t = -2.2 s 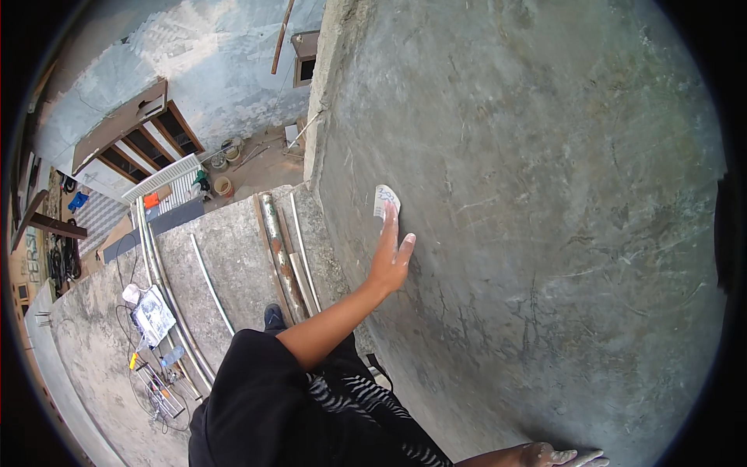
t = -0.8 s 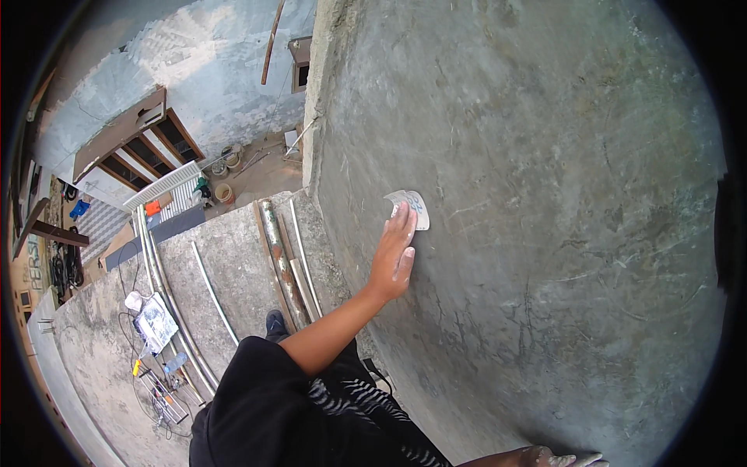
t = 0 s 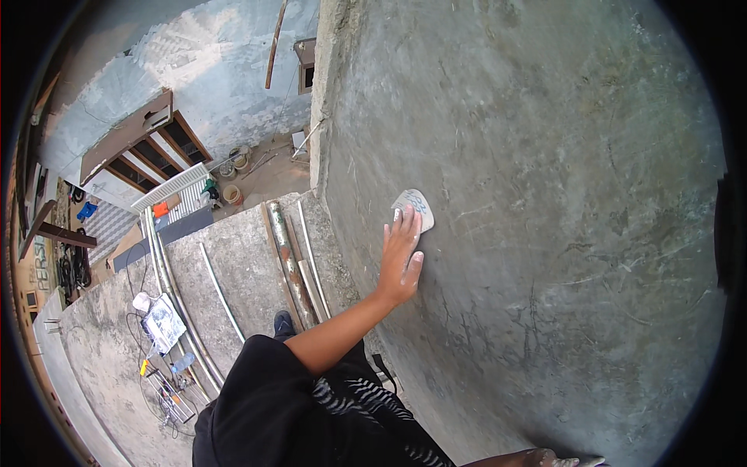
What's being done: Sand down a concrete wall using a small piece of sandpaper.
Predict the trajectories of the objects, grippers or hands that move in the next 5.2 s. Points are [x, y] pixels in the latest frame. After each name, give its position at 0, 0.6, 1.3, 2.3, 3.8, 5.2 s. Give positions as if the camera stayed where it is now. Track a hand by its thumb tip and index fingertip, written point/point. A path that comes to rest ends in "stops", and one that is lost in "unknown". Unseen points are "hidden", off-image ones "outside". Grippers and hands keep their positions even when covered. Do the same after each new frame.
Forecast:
small sheet of sandpaper with blue print: [413, 210] [372, 204] [413, 239] [394, 242] [416, 234] [473, 253]
left hand: [417, 247]/[406, 211] [403, 227]/[388, 200] [427, 279]/[416, 247] [419, 266]/[409, 240] [425, 270]/[413, 241] [459, 299]/[462, 250]

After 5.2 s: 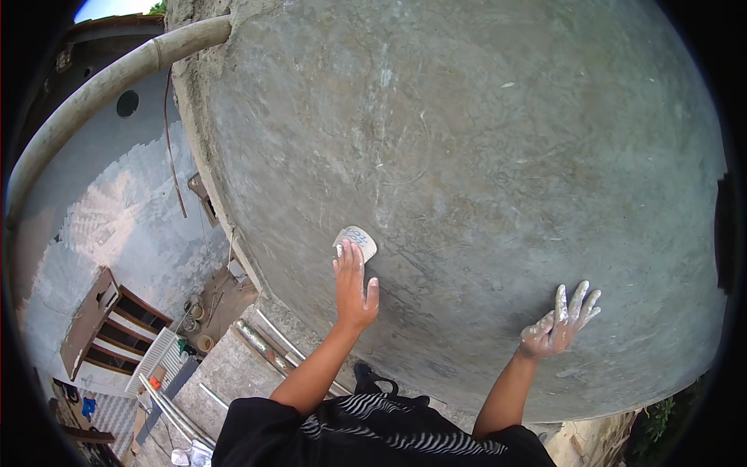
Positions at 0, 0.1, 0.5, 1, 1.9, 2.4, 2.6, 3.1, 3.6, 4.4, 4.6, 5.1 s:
small sheet of sandpaper with blue print: [356, 244] [312, 238] [374, 246] [339, 244] [396, 268] [382, 255] [387, 257] [420, 264] [438, 270] [414, 241] [370, 212] [364, 195]
left hand: [372, 279]/[348, 247] [346, 264]/[322, 240] [379, 284]/[364, 248] [357, 273]/[337, 244] [396, 301]/[384, 261] [404, 295]/[381, 257] [408, 298]/[384, 260] [421, 303]/[408, 260] [421, 296]/[413, 252] [414, 280]/[399, 233] [401, 267]/[376, 225] [402, 260]/[374, 216]

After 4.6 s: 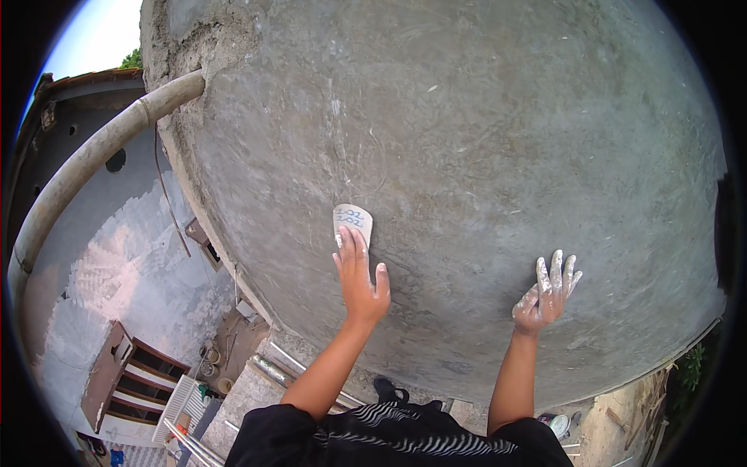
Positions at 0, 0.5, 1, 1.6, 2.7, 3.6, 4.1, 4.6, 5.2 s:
small sheet of sandpaper with blue print: [353, 225] [344, 211] [384, 218] [417, 253] [346, 297] [330, 297] [310, 289] [319, 289] [335, 291]
left hand: [389, 271]/[359, 236] [388, 263]/[356, 228] [406, 267]/[382, 228] [415, 288]/[401, 248] [371, 303]/[353, 296] [347, 297]/[338, 296] [338, 295]/[324, 293] [347, 298]/[334, 293] [359, 299]/[342, 292]

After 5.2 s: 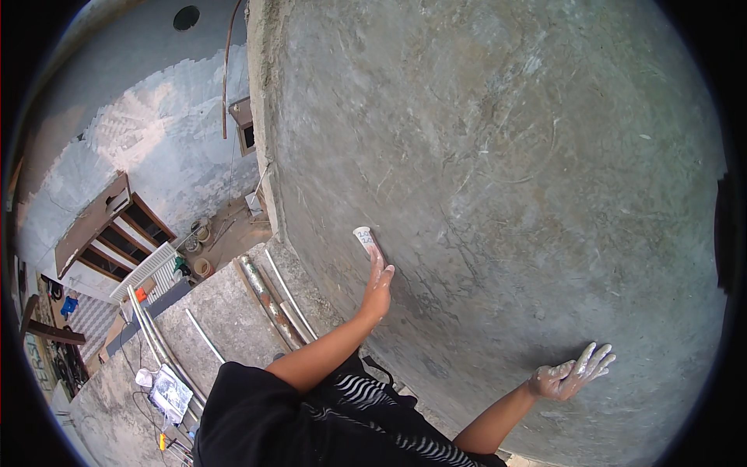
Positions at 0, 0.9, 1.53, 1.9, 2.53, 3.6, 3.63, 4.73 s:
small sheet of sandpaper with blue print: [366, 242] [363, 239] [340, 165] [350, 189] [339, 191] [332, 168] [332, 168] [394, 216]
left hand: [389, 264]/[372, 245] [391, 268]/[374, 247] [353, 196]/[336, 173] [373, 220]/[354, 195] [358, 217]/[338, 194] [358, 205]/[342, 182] [361, 205]/[344, 181] [403, 250]/[390, 214]

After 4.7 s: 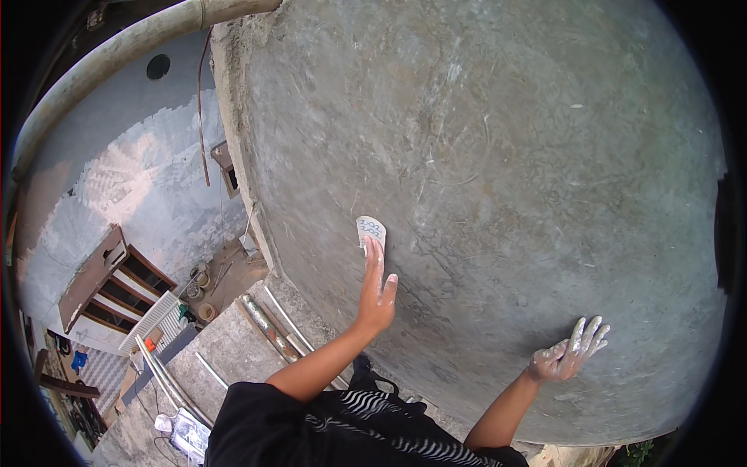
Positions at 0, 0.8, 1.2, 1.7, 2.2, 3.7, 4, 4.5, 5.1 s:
small sheet of sandpaper with blue print: [371, 235] [365, 222] [348, 215] [383, 237] [389, 248] [364, 228] [379, 239] [362, 225] [381, 242]
left hand: [385, 265]/[368, 233] [390, 264]/[368, 229] [376, 257]/[356, 226] [403, 285]/[383, 244] [408, 287]/[389, 249] [403, 282]/[365, 243] [407, 284]/[375, 243] [405, 277]/[377, 238] [403, 285]/[381, 246]

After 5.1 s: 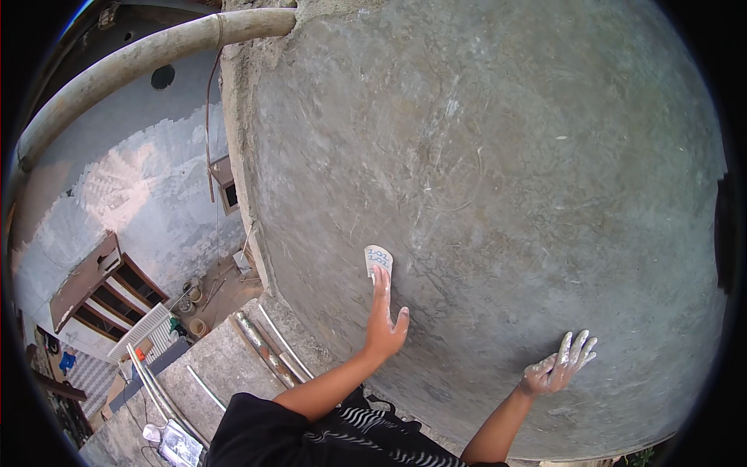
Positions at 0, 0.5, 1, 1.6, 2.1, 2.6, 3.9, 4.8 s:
small sheet of sandpaper with blue print: [378, 264] [390, 280] [367, 268] [344, 253] [348, 260] [372, 243] [548, 324] [623, 349]
left hand: [399, 305]/[378, 267] [400, 311]/[385, 275] [390, 309]/[369, 275] [377, 294]/[353, 268] [377, 299]/[355, 270] [391, 288]/[369, 249] [507, 343]/[535, 333] [531, 277]/[556, 254]
right hand: [559, 357]/[570, 332] [558, 359]/[572, 331] [559, 357]/[572, 331] [558, 358]/[571, 332] [560, 357]/[572, 331] [558, 356]/[570, 331] [534, 340]/[550, 328] [605, 362]/[605, 368]

